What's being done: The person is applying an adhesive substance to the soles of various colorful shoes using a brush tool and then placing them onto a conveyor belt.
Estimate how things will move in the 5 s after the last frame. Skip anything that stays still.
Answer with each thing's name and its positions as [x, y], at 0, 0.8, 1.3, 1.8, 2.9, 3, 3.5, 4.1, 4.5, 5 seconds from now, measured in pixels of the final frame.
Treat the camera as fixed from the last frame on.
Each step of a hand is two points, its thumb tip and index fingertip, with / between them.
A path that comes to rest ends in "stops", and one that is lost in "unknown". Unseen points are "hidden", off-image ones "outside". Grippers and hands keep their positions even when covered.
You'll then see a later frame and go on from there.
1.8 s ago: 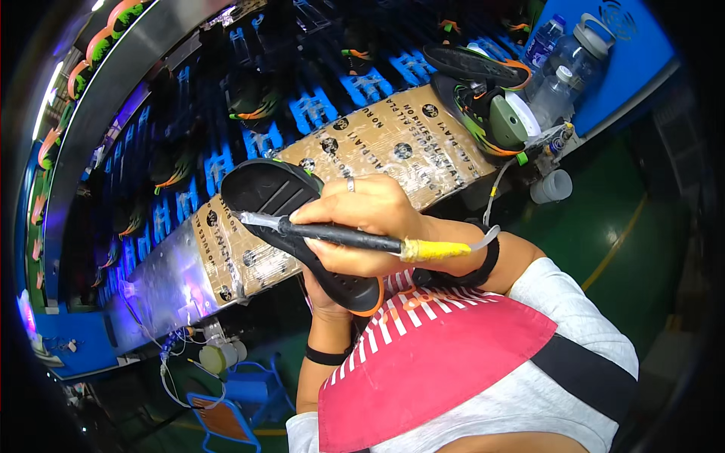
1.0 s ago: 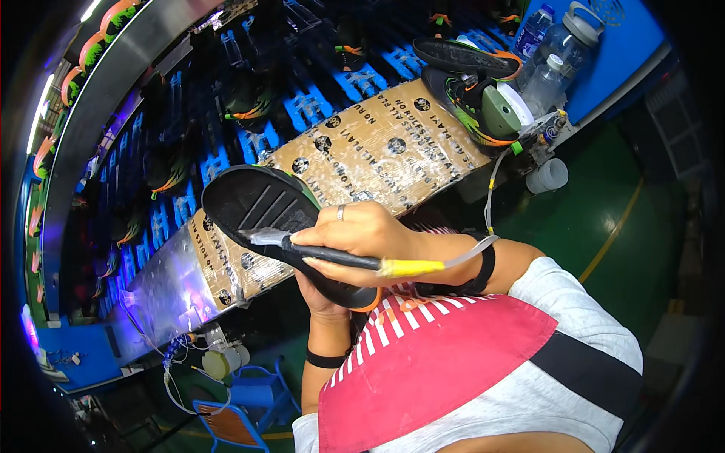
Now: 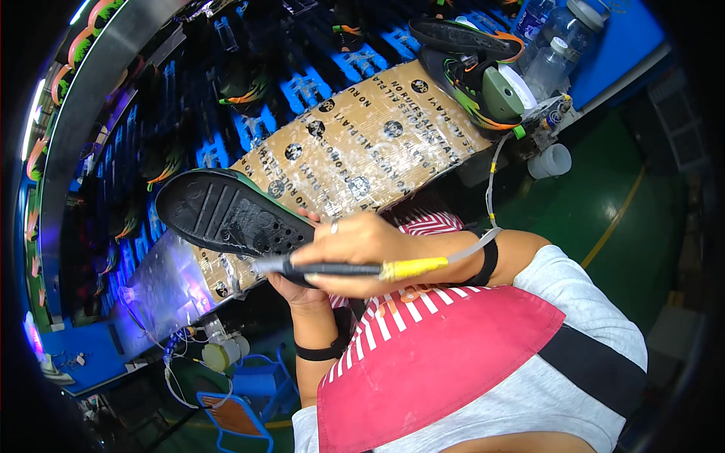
black glue brush with yellow tape and tube: [346, 270] [345, 259] [344, 278] [352, 272] [370, 276] [380, 274] [386, 185] [352, 195] [313, 212] [317, 217]
black shoe sole with orange and green rim: [247, 223] [225, 239] [207, 247] [239, 206] [336, 216] [331, 216] [270, 239] [295, 232] [285, 224] [277, 218]
left hand: [255, 261]/[288, 213] [235, 267]/[254, 217] [222, 282]/[240, 221] [235, 258]/[261, 217] [300, 225]/[317, 224] [293, 223]/[311, 226] [217, 270]/[248, 230] [271, 254]/[296, 216] [274, 243]/[290, 214] [268, 250]/[290, 213]
right hand: [319, 281]/[303, 266] [319, 277]/[304, 260] [331, 302]/[310, 288] [342, 295]/[317, 286] [360, 289]/[339, 286] [369, 293]/[347, 291] [366, 205]/[347, 183] [317, 201]/[309, 180] [285, 219]/[278, 198] [289, 218]/[283, 197]

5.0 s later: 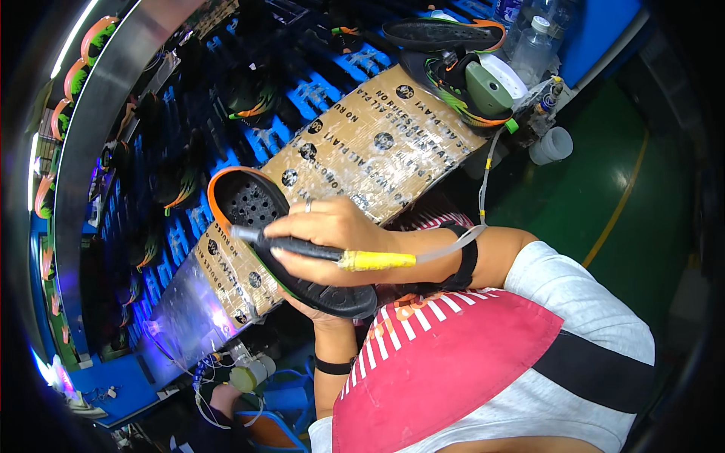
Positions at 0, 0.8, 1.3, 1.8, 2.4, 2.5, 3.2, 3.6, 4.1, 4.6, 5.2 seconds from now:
black glue brush with yellow tape and tube: [312, 249] [333, 296] [346, 283] [370, 297] [387, 298] [390, 293] [394, 291] [391, 272] [366, 220] [445, 147] [562, 121]
black shoe sole with orange and green rim: [281, 247] [229, 261] [212, 269] [276, 225] [335, 245] [332, 247] [315, 259] [307, 260] [310, 228] [294, 217] outside
left hand: [276, 278]/[293, 240] [229, 308]/[233, 244] [214, 329]/[219, 252] [231, 285]/[254, 240] [284, 245]/[304, 239] [285, 244]/[303, 240] [273, 255]/[288, 252] [264, 261]/[278, 260] [277, 241]/[306, 224] [279, 254]/[309, 216] unknown
right hand: [285, 254]/[276, 235] [316, 315]/[295, 304] [334, 314]/[315, 304] [361, 318]/[341, 318] [375, 305]/[354, 312] [373, 299]/[352, 307] [377, 291]/[351, 299] [369, 291]/[351, 283] [349, 236]/[340, 219] [410, 160]/[401, 136] [543, 112]/[533, 95]

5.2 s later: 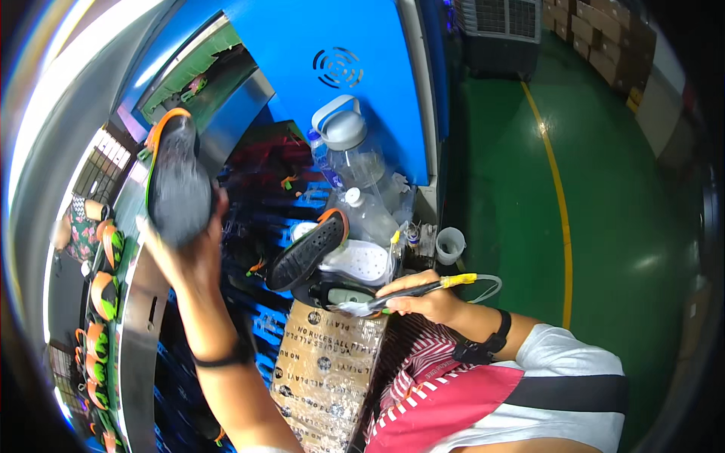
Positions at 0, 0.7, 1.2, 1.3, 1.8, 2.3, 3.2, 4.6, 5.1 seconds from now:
black glue brush with yellow tape and tube: [410, 292] [450, 244] [440, 237] [433, 240] [413, 262] [415, 280] [403, 280] [352, 402] [348, 418]
black shoe sole with orange and green rim: [178, 179] [183, 111] [155, 133] [155, 133] [155, 133] [155, 133] hidden hidden hidden
black shoe sole with orange and green rim: hidden hidden hidden hidden [100, 265] [95, 317] [88, 317] [322, 398] [315, 404]
left hand: [142, 211]/[172, 177] [205, 94]/[171, 105] [211, 107]/[203, 96] [178, 138]/[168, 127] [109, 281]/[102, 266] [109, 338]/[101, 320] [87, 382]/[83, 347] [319, 414]/[334, 387] [313, 423]/[332, 398]
right hand: [391, 305]/[378, 294] [435, 253]/[427, 246] [426, 254]/[415, 243] [419, 257]/[408, 248] [399, 280]/[388, 273] [400, 302]/[387, 292] [389, 290]/[374, 281] [335, 409]/[321, 401] [334, 422]/[319, 414]

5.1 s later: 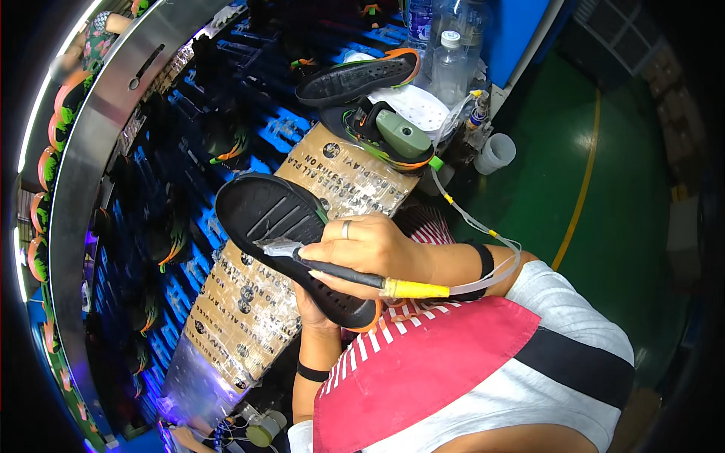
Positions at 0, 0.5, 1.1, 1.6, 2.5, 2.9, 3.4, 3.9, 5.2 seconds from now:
black glue brush with yellow tape and tube: [346, 273] [358, 313] [365, 299] [366, 299] [379, 294] [389, 253] [382, 226] [308, 226] [304, 310]
black shoe sole with orange and green rim: [294, 249] [254, 246] [215, 260] [300, 220] [327, 243] [222, 237] [282, 278] [301, 253] [263, 249]
left hand: [281, 276]/[316, 251] [251, 271]/[281, 232] [227, 305]/[257, 242] [263, 261]/[285, 242] [296, 251]/[316, 251] [219, 270]/[231, 238] [257, 302]/[282, 267] [269, 282]/[294, 243] [318, 277]/[266, 264]
right hand: [323, 274]/[311, 252] [336, 320]/[320, 310] [350, 327]/[329, 317] [353, 314]/[332, 309] [362, 318]/[345, 314] [370, 282]/[349, 269] [354, 245]/[343, 230] [288, 218]/[286, 201] [293, 303]/[281, 291]

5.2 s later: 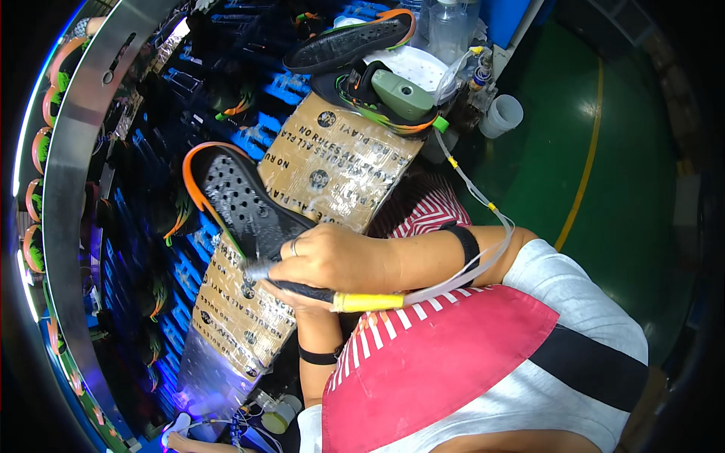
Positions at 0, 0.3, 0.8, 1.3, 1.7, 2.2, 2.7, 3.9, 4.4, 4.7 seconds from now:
black glue brush with yellow tape and tube: [306, 290] [320, 297] [340, 279] [365, 293] [379, 290] [387, 303] [359, 247] [455, 128] [509, 103] [535, 92]
black shoe sole with orange and green rim: [261, 226] [230, 236] [201, 246] [258, 209] [314, 226] [320, 257] [315, 248] [190, 52] hidden hidden
left hand: [321, 253]/[265, 242] [231, 281]/[261, 229] [208, 308]/[228, 245] [209, 270]/[232, 223] [259, 234]/[290, 219] [275, 236]/[301, 234] [264, 255]/[288, 246] [120, 147]/[190, 59] unknown
right hand: [293, 283]/[279, 271] [303, 310]/[290, 295] [323, 310]/[301, 297] [357, 315]/[335, 312] [357, 304]/[340, 310] [367, 298]/[347, 304] [340, 275]/[327, 261] [423, 137]/[409, 113] [482, 104]/[471, 88] [508, 90]/[497, 73]

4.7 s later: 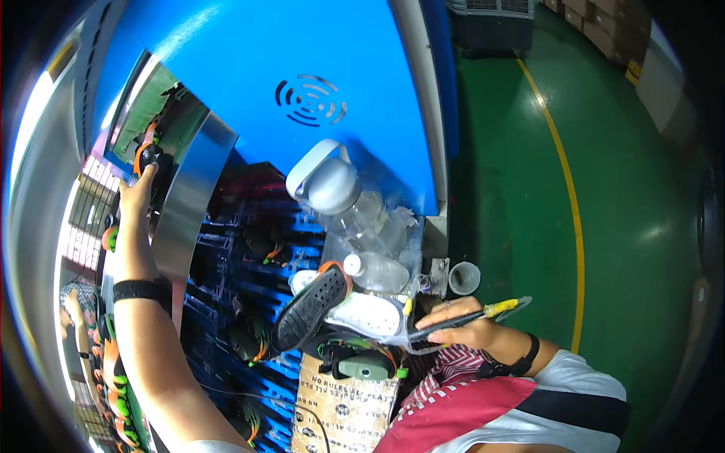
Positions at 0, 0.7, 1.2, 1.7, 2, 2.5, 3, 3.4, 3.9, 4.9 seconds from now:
black glue brush with yellow tape and tube: [455, 322] [472, 302] [446, 341] [409, 389] [389, 406] [384, 411] [379, 440] outside outside outside
black shoe sole with orange and green rim: [153, 164] [167, 123] hidden hidden hidden hidden hidden hidden hidden hidden
black shoe sole with orange and green rim: hidden hidden [113, 344] outside outside [320, 449] [315, 448] [337, 439] [321, 442] outside
left hand: [154, 165]/[122, 182] [181, 126]/[166, 116] [113, 366]/[102, 351] unknown
right hand: [431, 340]/[420, 328] [460, 318]/[451, 307] [434, 364]/[419, 349] [403, 403]/[387, 390] [382, 418]/[368, 407] [377, 421]/[365, 411] [368, 450]/[355, 445] outside outside outside

